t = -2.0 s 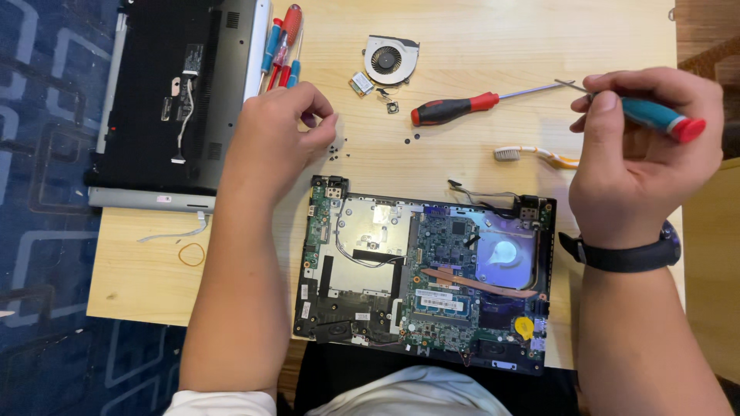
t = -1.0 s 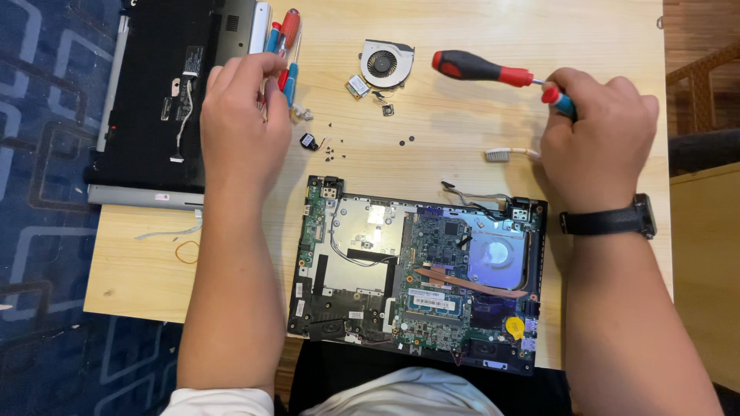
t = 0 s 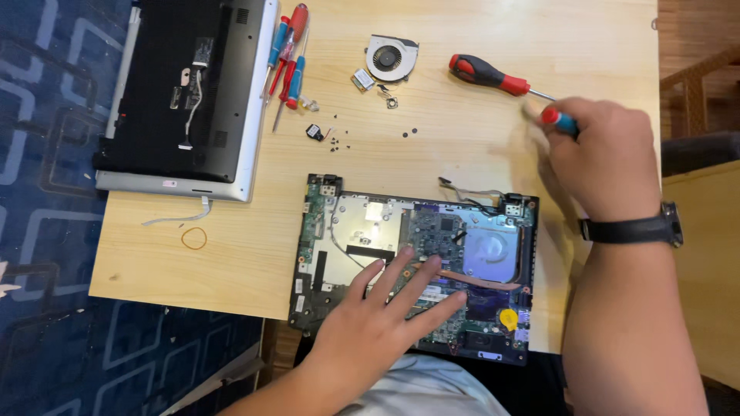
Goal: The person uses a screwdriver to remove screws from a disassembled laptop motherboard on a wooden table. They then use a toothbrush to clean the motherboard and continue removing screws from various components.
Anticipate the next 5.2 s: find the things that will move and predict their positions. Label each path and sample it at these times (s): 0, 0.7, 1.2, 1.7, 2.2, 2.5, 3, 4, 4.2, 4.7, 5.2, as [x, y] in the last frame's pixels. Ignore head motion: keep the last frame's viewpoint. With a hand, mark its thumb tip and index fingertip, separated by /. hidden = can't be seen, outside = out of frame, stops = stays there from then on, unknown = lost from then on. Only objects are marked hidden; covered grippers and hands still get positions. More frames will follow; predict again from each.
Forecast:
small teal screwdriver with red cap: [563, 121] [675, 46] [673, 59] hidden hidden hidden hidden [566, 319] [579, 342] outside hidden
open laptop base with motherboard: [415, 268] [412, 271] [409, 252] [411, 257] stops
left hand: [405, 331]/[460, 293] [407, 309]/[456, 298] [394, 309]/[457, 284] [438, 358]/[449, 283] [352, 129]/[352, 125] [361, 133]/[357, 132] [352, 122]/[346, 128] [396, 340]/[408, 341] [398, 341]/[399, 337] [381, 358]/[372, 354] [334, 320]/[366, 322]
right hand: [551, 127]/[550, 124] [649, 18]/[633, 34] [650, 25]/[624, 43] [645, 87]/[585, 106] [617, 90]/[574, 106] [610, 87]/[569, 104] [618, 93]/[575, 109] [548, 294]/[551, 300] [551, 341]/[562, 310] outside [439, 348]/[434, 338]

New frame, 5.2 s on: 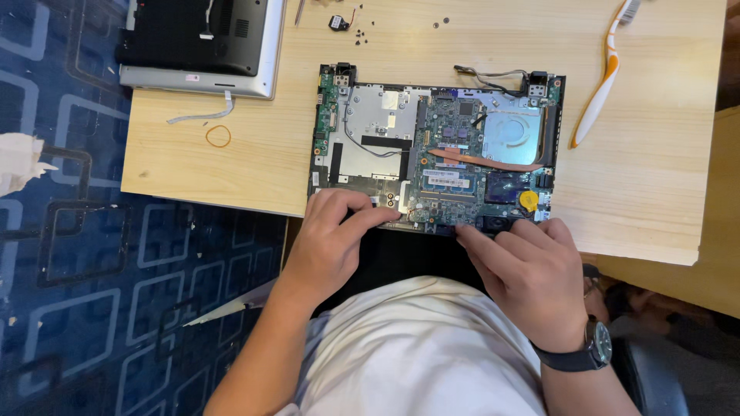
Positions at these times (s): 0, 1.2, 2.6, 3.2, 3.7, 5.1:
small teal screwdriver with red cap: hidden [523, 253] [516, 259] [520, 256] [554, 242] [537, 237]
open laptop base with motherboard: [436, 157] [455, 146] [443, 152] stops
left hand: [360, 217]/[392, 213] [363, 227]/[362, 215] [407, 243]/[401, 228] [403, 230]/[405, 229] [396, 221]/[402, 224] [394, 208]/[387, 217]
right hand: [466, 239]/[461, 227] [485, 228]/[481, 220] [478, 234]/[474, 234] [483, 228]/[484, 238] [522, 227]/[516, 215] [497, 228]/[502, 222]

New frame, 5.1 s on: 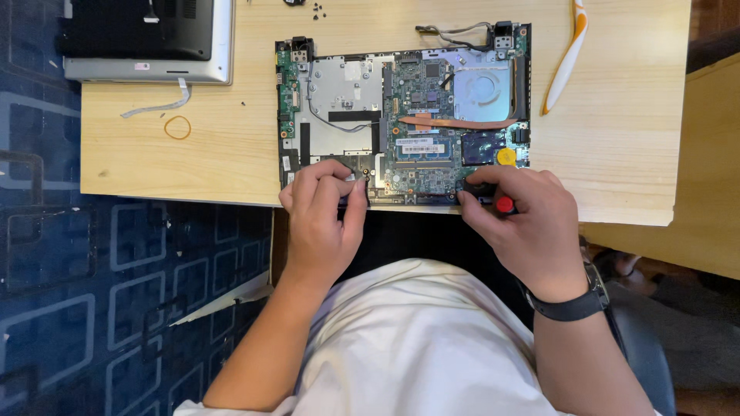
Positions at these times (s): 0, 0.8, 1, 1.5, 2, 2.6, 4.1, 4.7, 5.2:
small teal screwdriver with red cap: [504, 202] [504, 206] [485, 203] [533, 257] [482, 245] [476, 244] [435, 271] [466, 281] [542, 198]
left hand: [360, 187]/[354, 197] [361, 192]/[352, 209] [360, 190]/[351, 207] [363, 191]/[354, 205] [360, 186]/[351, 205] [359, 184]/[351, 203] [361, 187]/[350, 207] [371, 191]/[361, 198] [377, 183]/[375, 180]
right hand: [465, 198]/[469, 191] [460, 198]/[470, 191] [438, 199]/[470, 187] [507, 268]/[485, 223] [449, 235]/[471, 234] [446, 230]/[463, 237] [414, 253]/[425, 257] [440, 265]/[449, 265] [523, 176]/[536, 183]

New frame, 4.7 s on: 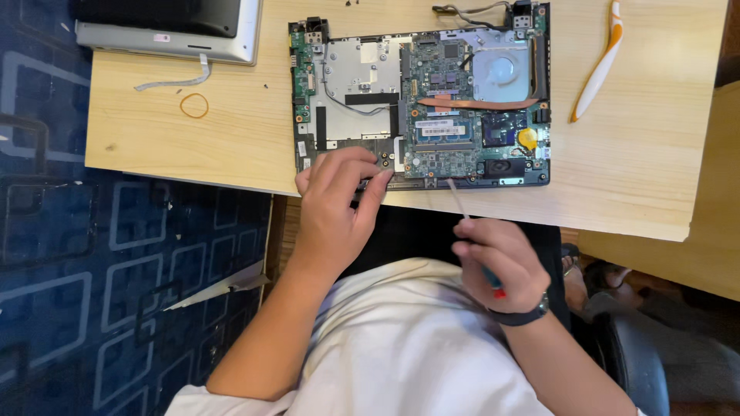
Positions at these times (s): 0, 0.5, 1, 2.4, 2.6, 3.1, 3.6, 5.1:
small teal screwdriver with red cap: [484, 263] [564, 173] [535, 175] [536, 175] [532, 174] stops
left hand: [387, 172]/[377, 179] [393, 164]/[391, 161] [389, 163]/[396, 154] [392, 150]/[399, 152] [392, 151]/[398, 157] [396, 155]/[405, 144] [392, 153]/[402, 149] [396, 161]/[392, 148]
right hand: [457, 248]/[467, 247] [544, 152]/[558, 159] [517, 158]/[524, 161] [518, 155]/[523, 158] [516, 155]/[521, 157] stops

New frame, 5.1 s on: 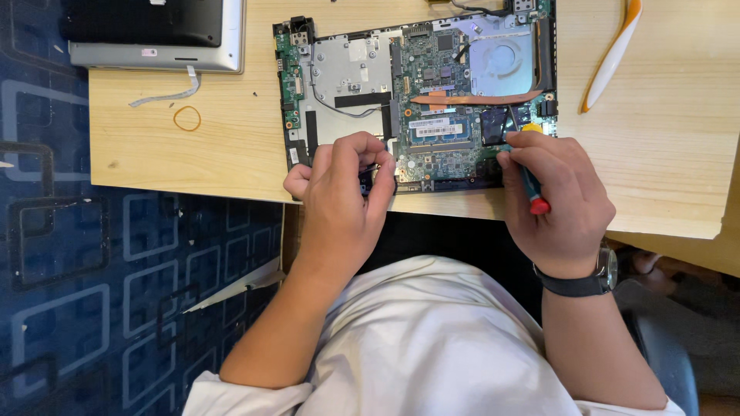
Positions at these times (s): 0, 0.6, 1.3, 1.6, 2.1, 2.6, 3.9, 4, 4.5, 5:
small teal screwdriver with red cap: [527, 176] [526, 175] [580, 141] [568, 143] [581, 139] [575, 141] [569, 145] stops
left hand: [387, 165]/[383, 152] [391, 170]/[386, 160] [391, 162]/[389, 166] [392, 157]/[390, 166] [359, 177]/[354, 168] [344, 177]/[354, 169] [362, 177]/[370, 167] [360, 174]/[368, 167] [362, 175]/[371, 170] [366, 166]/[363, 168]
right hand: [511, 155]/[514, 154] [511, 155]/[515, 154] [554, 120]/[546, 113] [549, 118]/[533, 119] [560, 109]/[548, 112] [558, 111]/[546, 115] [553, 113]/[543, 115] stops

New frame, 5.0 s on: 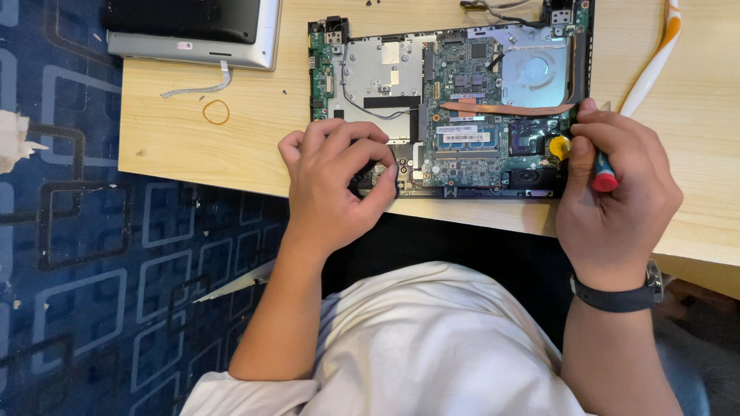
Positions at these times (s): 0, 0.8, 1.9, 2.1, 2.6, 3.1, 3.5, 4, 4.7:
left hand: [392, 170]/[389, 172] [388, 180]/[400, 172] [397, 194]/[399, 172] [397, 192]/[398, 170] [397, 195]/[397, 171] [395, 193]/[398, 170] [395, 190]/[396, 170] [405, 200]/[409, 180] [409, 167]/[405, 177]

